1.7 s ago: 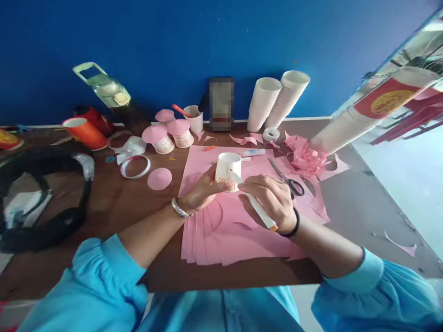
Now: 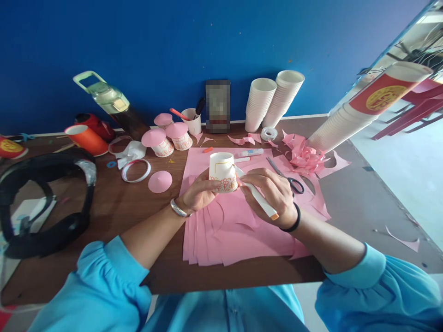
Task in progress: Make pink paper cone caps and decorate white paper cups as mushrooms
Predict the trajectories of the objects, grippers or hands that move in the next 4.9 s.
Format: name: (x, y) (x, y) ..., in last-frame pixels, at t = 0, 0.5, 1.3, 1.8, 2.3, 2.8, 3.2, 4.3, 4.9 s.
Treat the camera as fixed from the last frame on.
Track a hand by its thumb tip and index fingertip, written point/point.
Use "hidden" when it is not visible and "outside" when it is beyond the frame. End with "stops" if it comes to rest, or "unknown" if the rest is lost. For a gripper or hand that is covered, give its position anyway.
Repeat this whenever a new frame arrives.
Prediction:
white marker with orange end: (258, 196) (256, 197) (245, 207) (244, 206) (247, 205) (254, 198) (254, 197) (250, 204) (244, 207)
left hand: (222, 182)/(231, 171) (221, 181)/(231, 173) (231, 184)/(236, 174) (229, 185)/(234, 173) (228, 183)/(233, 172) (223, 180)/(230, 168) (222, 180)/(229, 169) (233, 186)/(234, 175) (233, 190)/(235, 168)
right hand: (245, 186)/(241, 182) (245, 188)/(238, 186) (235, 200)/(228, 193) (235, 199)/(229, 192) (237, 196)/(233, 192) (243, 189)/(236, 185) (243, 187)/(238, 185) (239, 195)/(233, 192) (234, 199)/(227, 194)

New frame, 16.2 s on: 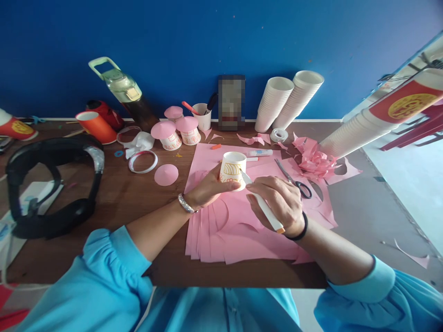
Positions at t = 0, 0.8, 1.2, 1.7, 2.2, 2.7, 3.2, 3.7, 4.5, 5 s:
white marker with orange end: (262, 204) (251, 212) (256, 207) (255, 209) (280, 188) (275, 193) (273, 192) (276, 189) (277, 190) (272, 195)
right hand: (252, 192)/(247, 189) (240, 201)/(236, 199) (246, 196)/(239, 193) (244, 197)/(240, 196) (264, 182)/(261, 183) (260, 187)/(256, 189) (259, 185)/(255, 188) (262, 182)/(258, 184) (262, 181)/(258, 183) (257, 188)/(253, 188)

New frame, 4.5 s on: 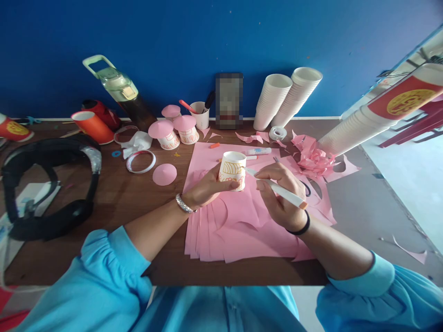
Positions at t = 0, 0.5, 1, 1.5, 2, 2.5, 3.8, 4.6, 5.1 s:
white marker with orange end: (276, 188) (270, 194) (268, 195) (277, 189) (272, 192) (267, 195) (272, 192) (265, 198) (273, 194)
right hand: (260, 180)/(256, 181) (255, 186)/(251, 187) (254, 187)/(248, 189) (261, 181)/(257, 181) (256, 184)/(253, 184) (253, 187)/(247, 188) (257, 184)/(253, 184) (250, 189)/(244, 191) (257, 187)/(253, 185)

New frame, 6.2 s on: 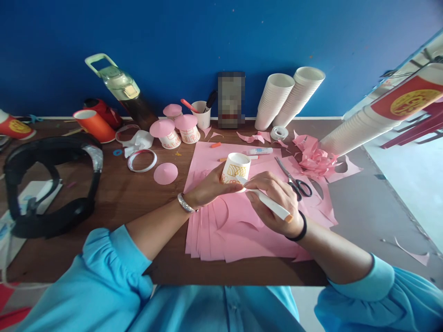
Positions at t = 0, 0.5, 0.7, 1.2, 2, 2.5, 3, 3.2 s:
white marker with orange end: (264, 199) (267, 200) (273, 197) (269, 195) (262, 200) (268, 201) (270, 197) (268, 196)

